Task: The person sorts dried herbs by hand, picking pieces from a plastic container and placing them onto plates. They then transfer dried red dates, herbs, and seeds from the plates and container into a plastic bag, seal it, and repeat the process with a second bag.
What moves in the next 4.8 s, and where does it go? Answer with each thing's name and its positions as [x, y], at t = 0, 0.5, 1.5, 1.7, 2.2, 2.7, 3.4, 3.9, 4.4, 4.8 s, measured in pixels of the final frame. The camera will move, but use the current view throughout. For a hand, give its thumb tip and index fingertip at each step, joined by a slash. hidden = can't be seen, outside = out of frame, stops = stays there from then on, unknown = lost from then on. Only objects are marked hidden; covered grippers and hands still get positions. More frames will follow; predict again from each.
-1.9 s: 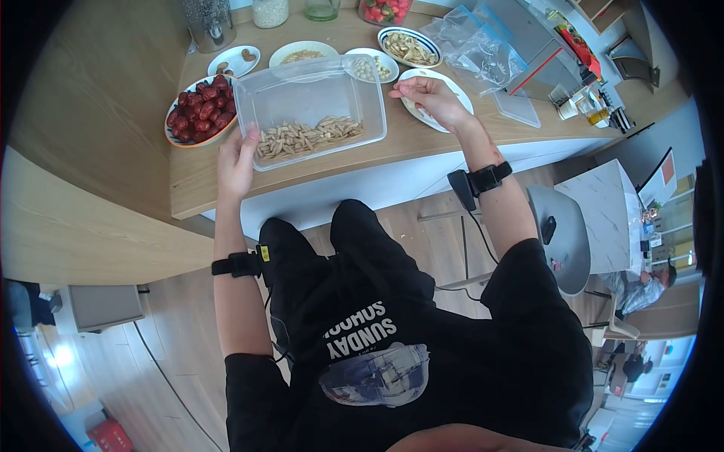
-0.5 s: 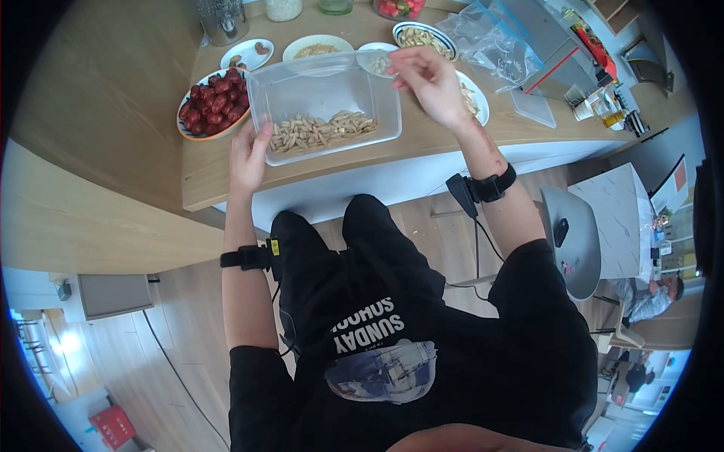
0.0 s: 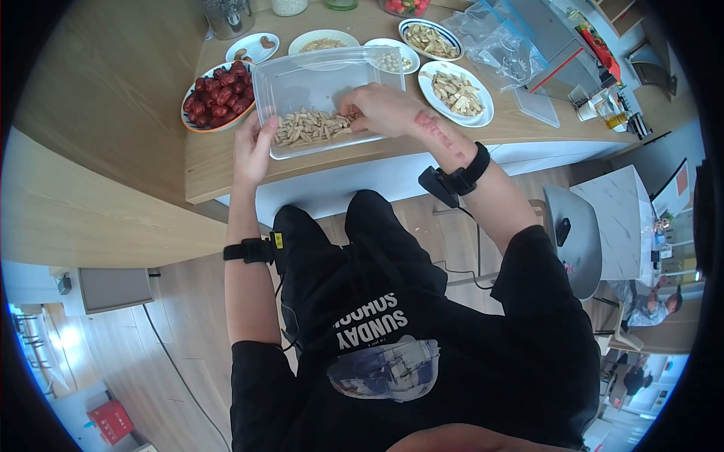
right hand: [355, 131]/[350, 114] [346, 128]/[338, 121] [342, 122]/[350, 114] [346, 121]/[351, 113] [348, 119]/[352, 118] [351, 134]/[354, 128] [341, 97]/[343, 96] [346, 94]/[334, 103] [408, 50]/[404, 46] [374, 50]/[370, 42]

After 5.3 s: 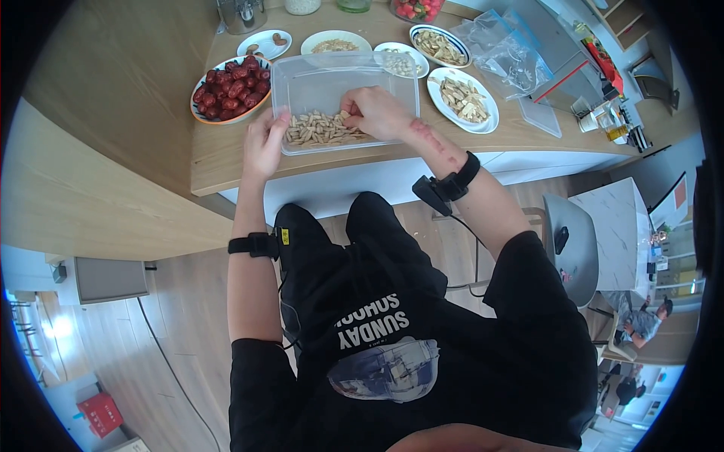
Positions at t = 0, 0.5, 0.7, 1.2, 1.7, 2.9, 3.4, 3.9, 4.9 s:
broad pale herb slice: [345, 115] [341, 106] [340, 106] [346, 99] [380, 78] [478, 92] hidden hidden hidden
small dried herb piece: hidden hidden hidden hidden hidden hidden hidden [349, 127] [407, 68]
right hand: [350, 122]/[352, 112] [347, 107]/[340, 100] [346, 100]/[336, 99] [349, 107]/[342, 100] [388, 82]/[377, 79] [471, 80]/[472, 82] [432, 40]/[429, 27] [361, 130]/[356, 124] [409, 65]/[405, 60]

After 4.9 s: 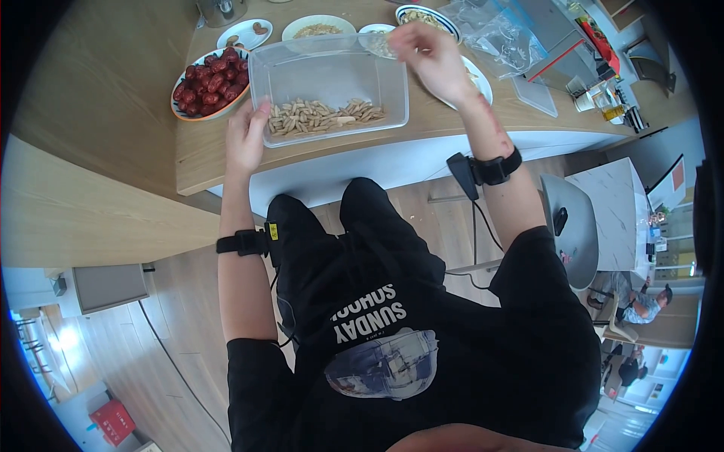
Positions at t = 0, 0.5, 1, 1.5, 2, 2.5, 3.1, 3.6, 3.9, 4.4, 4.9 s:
small dried herb piece: [391, 47] [461, 54] hidden hidden hidden hidden hidden hidden hidden hidden hidden
long pale herb slice: [345, 120] [345, 120] [345, 120] [342, 104] [339, 86] [446, 41] hidden hidden hidden hidden hidden
right hand: [394, 45]/[390, 40] [461, 56]/[461, 56] [354, 100]/[351, 94] [345, 127]/[343, 118] [345, 88]/[340, 80] [449, 47]/[444, 39] [394, 93]/[396, 102] [398, 100]/[400, 108] [398, 100]/[399, 107] [401, 87]/[399, 109] [401, 90]/[400, 111]

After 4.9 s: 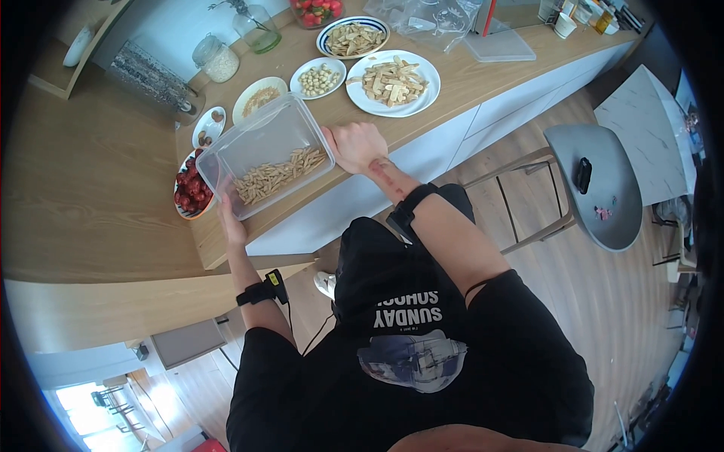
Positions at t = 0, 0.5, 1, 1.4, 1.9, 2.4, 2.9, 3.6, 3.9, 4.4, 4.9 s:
short pale herb slice: hidden hidden hidden hidden hidden hidden hidden [269, 152] [314, 83] hidden hidden
right hand: [325, 132]/[340, 147] [325, 131]/[337, 140] [307, 123]/[309, 124] [311, 158]/[311, 159] [289, 170]/[281, 171] [295, 193]/[288, 182] [299, 191]/[288, 185] [284, 151]/[280, 147] [317, 93]/[312, 86] [331, 127]/[329, 127] [331, 128]/[330, 126]

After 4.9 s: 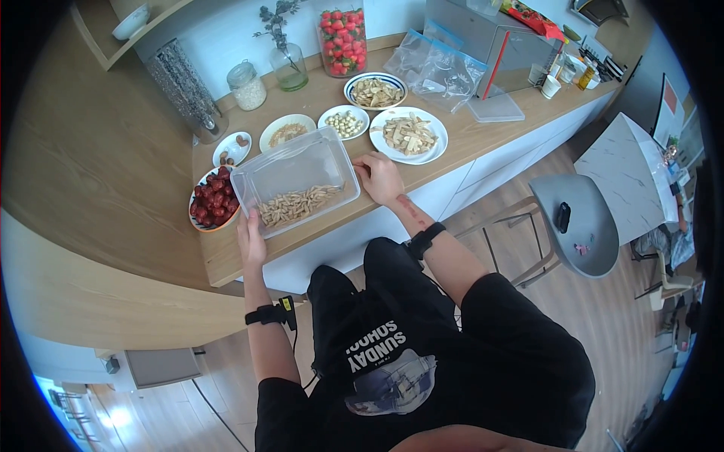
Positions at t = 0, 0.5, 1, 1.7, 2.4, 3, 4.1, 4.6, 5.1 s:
narrow pale herb slice: hidden hidden hidden hidden [289, 197] [298, 179] [423, 110] hidden hidden
right hand: [359, 167]/[357, 166] [359, 166]/[358, 163] [379, 127]/[378, 116] [304, 204]/[292, 206] [295, 199]/[295, 194] [300, 173]/[291, 174] [416, 112]/[415, 109] [359, 134]/[353, 125] [315, 203]/[306, 203]

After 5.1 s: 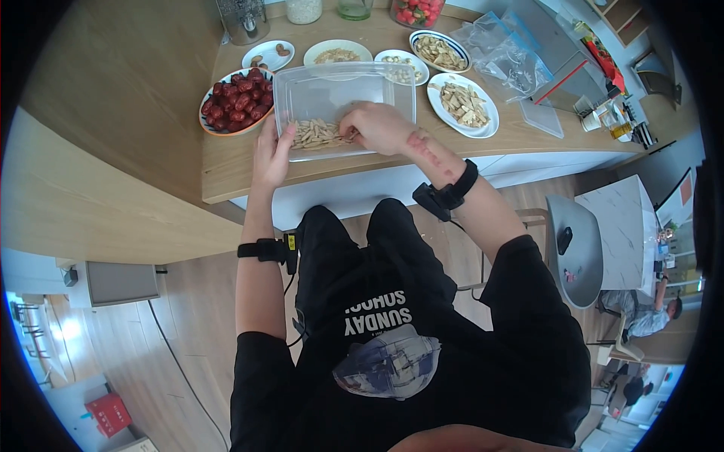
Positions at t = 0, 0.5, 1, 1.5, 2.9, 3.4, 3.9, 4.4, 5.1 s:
right hand: [359, 136]/[348, 134] [345, 142]/[343, 140] [344, 142]/[345, 141] [312, 147]/[309, 144] [325, 158]/[329, 155] [342, 163]/[339, 155] [357, 150]/[356, 148] [368, 161]/[359, 151] [359, 122]/[353, 119]

